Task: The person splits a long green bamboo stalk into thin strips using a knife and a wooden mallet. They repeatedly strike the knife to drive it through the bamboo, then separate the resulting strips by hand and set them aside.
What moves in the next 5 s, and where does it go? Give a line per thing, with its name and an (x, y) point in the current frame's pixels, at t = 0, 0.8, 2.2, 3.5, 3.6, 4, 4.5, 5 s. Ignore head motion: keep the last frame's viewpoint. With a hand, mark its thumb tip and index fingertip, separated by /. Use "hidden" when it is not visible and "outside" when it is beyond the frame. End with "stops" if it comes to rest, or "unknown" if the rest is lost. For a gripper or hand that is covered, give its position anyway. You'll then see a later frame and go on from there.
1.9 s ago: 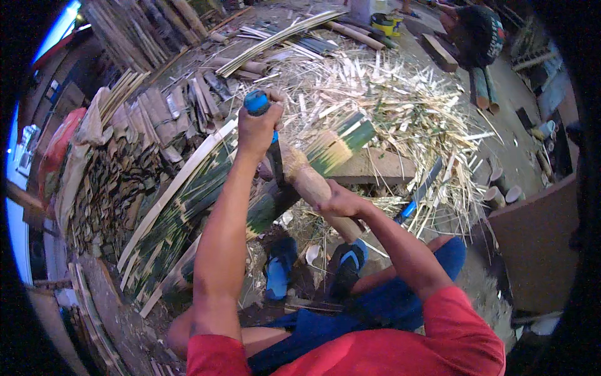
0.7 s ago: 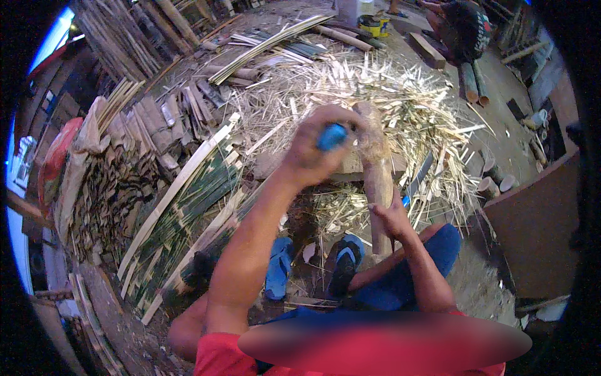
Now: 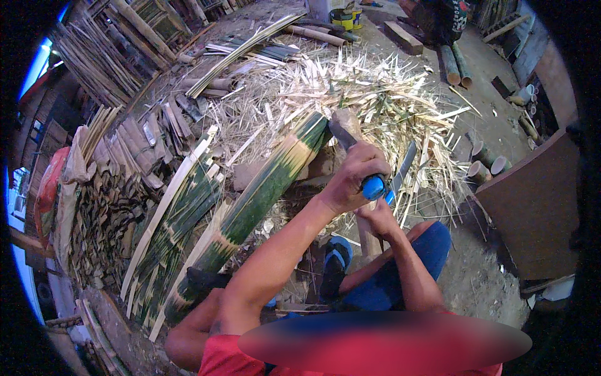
blue-handled knife: (353, 147) (316, 156) (175, 224) (357, 157) (358, 157) (353, 152) (293, 173) (232, 199)
wooden log mallet: (358, 177) (445, 99) (305, 136) (359, 183) (360, 183) (359, 179) (425, 89) (368, 120)
left hand: (384, 189)/(385, 174) (323, 196)/(324, 188) (139, 214)/(144, 219) (392, 205)/(393, 189) (393, 204)/(393, 188) (385, 199)/(389, 182) (326, 164)/(325, 158) (258, 185)/(258, 179)
right hand: (356, 210)/(366, 187) (440, 112)/(442, 113) (291, 162)/(308, 152) (356, 217)/(368, 196) (356, 217)/(368, 195) (356, 214)/(370, 190) (401, 119)/(406, 112) (345, 159)/(360, 143)

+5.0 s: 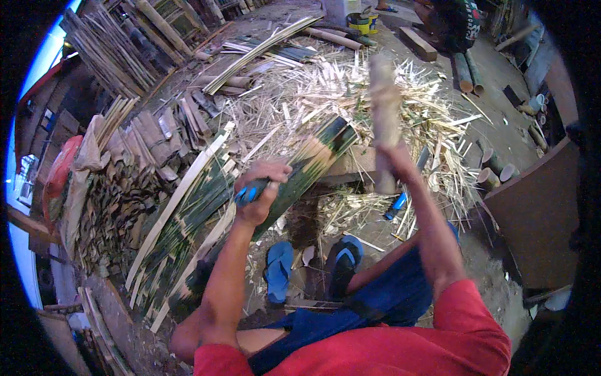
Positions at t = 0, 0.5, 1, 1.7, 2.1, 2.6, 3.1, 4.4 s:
blue-handled knife: (255, 189) (197, 192) (194, 218) (357, 160) (371, 147) (370, 147) (310, 150) (251, 224)
wooden log mallet: (385, 122) (311, 167) (250, 222) (375, 185) (371, 177) (371, 177) (411, 148) (324, 182)
left hand: (282, 176)/(282, 171) (174, 164)/(176, 171) (168, 199)/(171, 205) (380, 180)/(382, 162) (402, 193)/(405, 178) (397, 187)/(400, 176) (336, 135)/(334, 132) (272, 217)/(272, 211)
right hand: (362, 159)/(376, 144) (317, 199)/(326, 174) (259, 250)/(269, 223) (367, 206)/(383, 184) (367, 211)/(378, 190) (367, 211)/(375, 191) (408, 175)/(418, 163) (321, 208)/(328, 183)

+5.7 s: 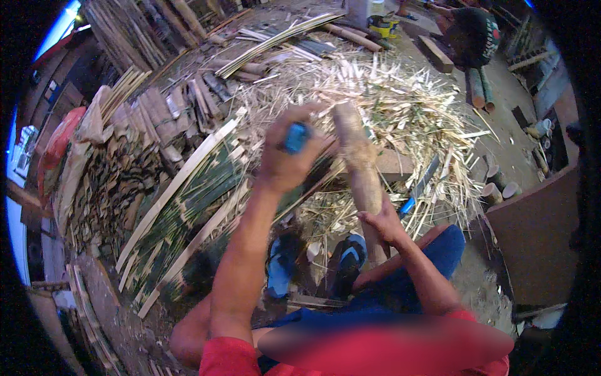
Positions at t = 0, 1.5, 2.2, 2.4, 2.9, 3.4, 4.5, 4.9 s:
blue-handled knife: (297, 138) (340, 145) (264, 137) (220, 178) (183, 228) (218, 162) (394, 146) (359, 151)
wooden log mallet: (363, 177) (434, 125) (303, 201) (299, 192) (245, 221) (364, 169) (387, 182) (400, 172)
left hand: (314, 141)/(315, 125) (368, 142)/(373, 134) (276, 143)/(277, 133) (218, 159)/(217, 152) (157, 216)/(162, 223) (240, 158)/(237, 151) (416, 181)/(421, 172) (381, 153)/(383, 146)
right hand: (360, 215)/(374, 190) (424, 137)/(424, 124) (315, 211)/(320, 188) (306, 220)/(311, 196) (251, 249)/(263, 222) (366, 209)/(377, 180) (388, 210)/(396, 190) (401, 199)/(413, 183)

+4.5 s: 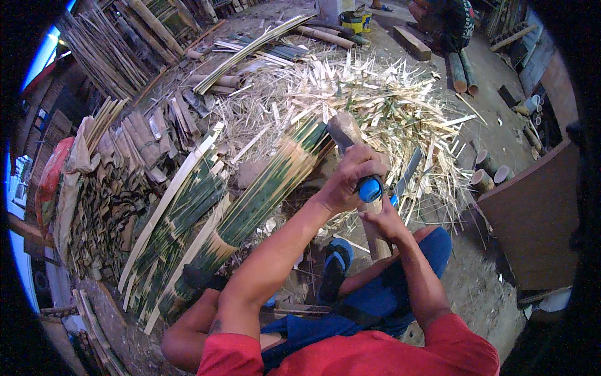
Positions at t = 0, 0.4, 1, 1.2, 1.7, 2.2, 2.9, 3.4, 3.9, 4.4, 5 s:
blue-handled knife: (349, 150) (305, 163) (325, 126) (248, 183) (207, 244) (197, 217) (376, 186) (364, 195) (365, 200) (379, 173) (379, 173)
wooden log mallet: (362, 183) (376, 171) (318, 177) (329, 156) (241, 240) (337, 165) (435, 195) (432, 200) stops
short yellow pencil: hidden hidden hidden hidden hidden hidden hidden hidden (384, 223) (348, 176) (337, 180)
left hand: (378, 184)/(382, 175) (332, 161)/(332, 154) (330, 138)/(329, 129) (272, 176)/(271, 168) (220, 233)/(219, 230) (218, 206)/(212, 197) (372, 223)/(377, 224) (353, 237)/(357, 235) (353, 241)/(360, 237) (313, 199)/(307, 172) (283, 188)/(274, 154)
right hand: (362, 214)/(371, 192) (375, 201)/(389, 182) (343, 190)/(340, 158) (342, 187)/(350, 159) (255, 260)/(260, 235) (330, 194)/(348, 175) (414, 221)/(428, 210) (384, 243)/(385, 239) (385, 224)/(388, 225) (351, 168)/(347, 184) (339, 166)/(334, 178)

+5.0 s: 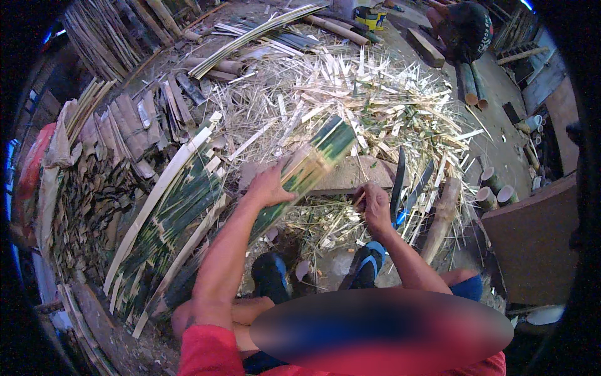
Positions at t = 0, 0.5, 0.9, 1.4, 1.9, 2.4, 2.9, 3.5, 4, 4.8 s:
split green bamboo stalk: (264, 209) (270, 227) (267, 232) (266, 229) (266, 228) (268, 228) (270, 225) (265, 221) (267, 220) (262, 220)
short yellow pencil: (361, 196) (353, 169) (344, 176) (342, 176) (352, 177) (348, 193) (349, 187) (345, 182) stops
left hand: (294, 198)/(285, 158) (328, 220)/(309, 179) (326, 219)/(307, 182) (327, 218)/(310, 182) (328, 217)/(307, 176) (324, 216)/(306, 176) (328, 218)/(308, 177) (315, 214)/(298, 173) (317, 214)/(299, 173) (312, 210)/(294, 170)
right hand: (365, 182)/(356, 193) (343, 177)/(341, 172) (338, 184)/(341, 175) (337, 184)/(343, 176) (341, 180)/(343, 175) (339, 195)/(340, 191) (339, 187)/(345, 184) (335, 182)/(338, 179) stops

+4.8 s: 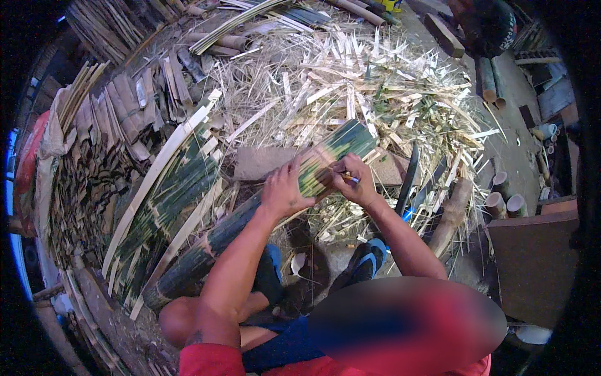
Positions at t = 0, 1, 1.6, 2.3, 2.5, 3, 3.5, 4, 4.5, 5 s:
split green bamboo stalk: (254, 212) (272, 213) (258, 219) (260, 215) (261, 214) (256, 211) (259, 208) (261, 205) (273, 211) (261, 220)
short yellow pencil: (347, 177) (351, 175) (358, 170) (351, 182) (349, 179) (349, 173) (354, 177) (350, 174) (357, 173) (358, 181)
left hand: (311, 201)/(294, 156) (314, 204)/(305, 165) (321, 214)/(306, 166) unknown
right hand: (335, 176)/(338, 172) (337, 178)/(348, 174) (343, 168)/(349, 164) (337, 178)/(344, 173) (337, 178)/(343, 174) (336, 170)/(340, 168) (337, 171)/(343, 171) (335, 169)/(339, 165) (343, 172)/(344, 165) (345, 180)/(350, 174)

